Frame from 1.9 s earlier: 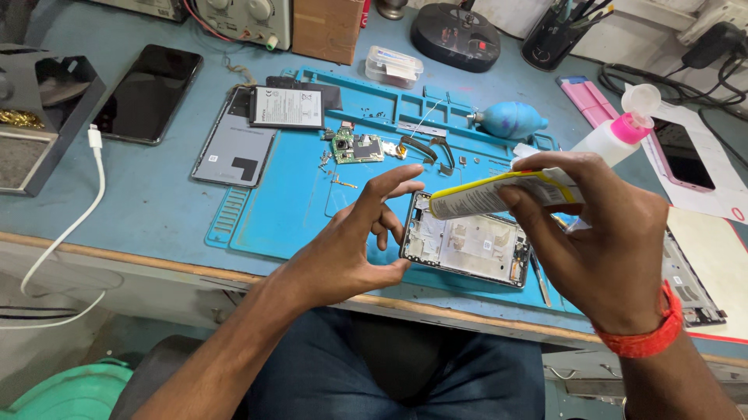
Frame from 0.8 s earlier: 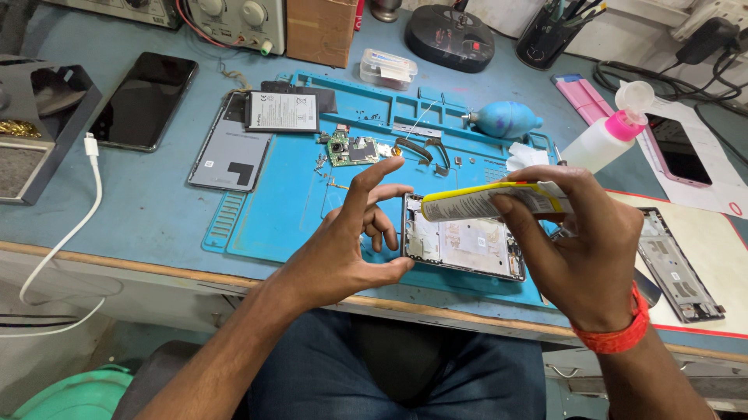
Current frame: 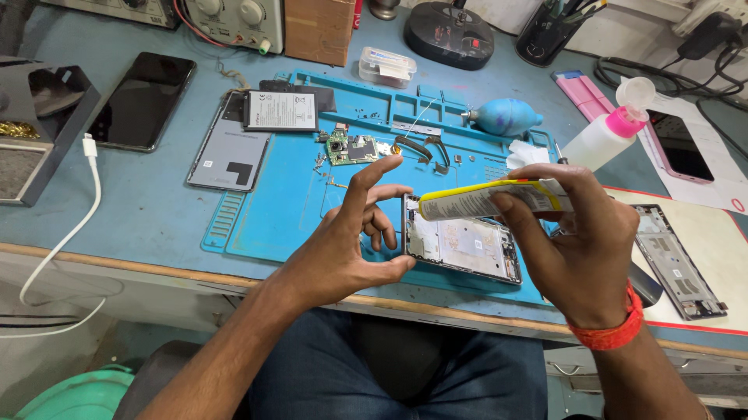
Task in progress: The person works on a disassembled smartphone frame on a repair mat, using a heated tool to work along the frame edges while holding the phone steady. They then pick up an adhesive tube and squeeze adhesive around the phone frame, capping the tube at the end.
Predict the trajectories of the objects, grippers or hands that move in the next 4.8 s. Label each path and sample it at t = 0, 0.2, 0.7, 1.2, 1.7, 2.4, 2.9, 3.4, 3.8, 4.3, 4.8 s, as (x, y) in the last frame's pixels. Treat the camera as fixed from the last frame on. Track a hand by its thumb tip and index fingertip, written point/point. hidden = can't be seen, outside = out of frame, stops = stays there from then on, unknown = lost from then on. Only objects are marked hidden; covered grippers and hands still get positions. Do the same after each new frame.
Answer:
yellow and white adhesive tube: (494, 198) (494, 200) (491, 200) (489, 199) (496, 202) (498, 209) (498, 206) (501, 210) (534, 193) (504, 198) (503, 196)
right hand: (498, 197)/(523, 170) (499, 197)/(525, 171) (497, 198)/(520, 171) (493, 199)/(517, 170) (499, 199)/(525, 173) (503, 207)/(525, 179) (506, 207)/(525, 175) (508, 208)/(529, 180) (548, 188)/(570, 165) (517, 195)/(537, 169) (514, 194)/(535, 167)

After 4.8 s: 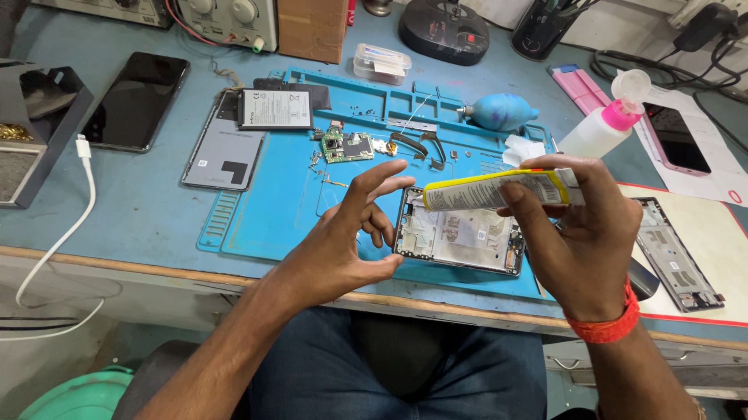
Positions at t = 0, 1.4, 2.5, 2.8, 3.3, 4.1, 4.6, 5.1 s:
yellow and white adhesive tube: (499, 191) (494, 192) (492, 190) (490, 188) (486, 190) (530, 204) (534, 207) (519, 222)
open smartphone frame with silver interior: (459, 233) (459, 232) (459, 233) (459, 232) (459, 233) (460, 253) stops
small white tube cap: hidden hidden hidden hidden hidden hidden (344, 232) (415, 230)
left hand: (400, 263)/(401, 161) (399, 265)/(399, 161) (399, 264)/(398, 162) (399, 266)/(397, 162) (397, 265)/(398, 164) (387, 289)/(403, 183) (343, 254)/(351, 227) (423, 246)/(428, 223)
right hand: (510, 189)/(531, 162) (502, 190)/(520, 162) (499, 189)/(517, 160) (496, 188)/(515, 158) (492, 190)/(511, 157) (570, 190)/(559, 176) (574, 195)/(562, 182) (558, 208)/(543, 199)

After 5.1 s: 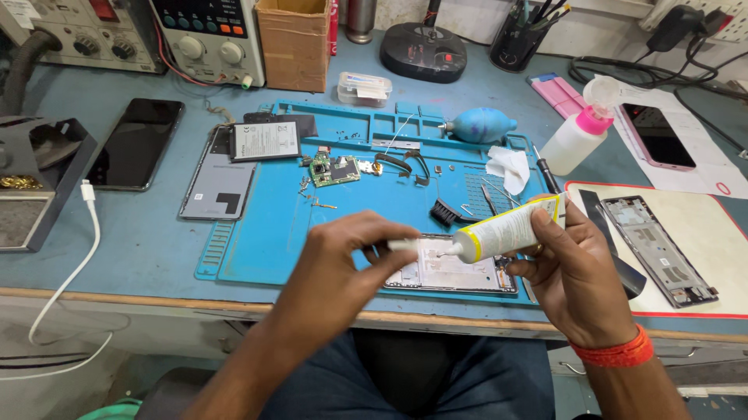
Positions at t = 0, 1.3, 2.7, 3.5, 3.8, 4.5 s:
yellow and white adhesive tube: (508, 230) (505, 231) (511, 240) (477, 241) stops
small white tube cap: (403, 245) (413, 247) (421, 248) (396, 234) (395, 236) (391, 242)
left hand: (412, 260)/(416, 237) (428, 260)/(422, 244) (422, 258)/(422, 242) (396, 245)/(401, 222) (405, 242)/(407, 241) (397, 246)/(397, 230)
right hand: (544, 214)/(530, 205) (544, 214)/(519, 213) (547, 232)/(544, 217) (511, 232)/(505, 227) (504, 241)/(499, 234) (500, 239)/(491, 236)

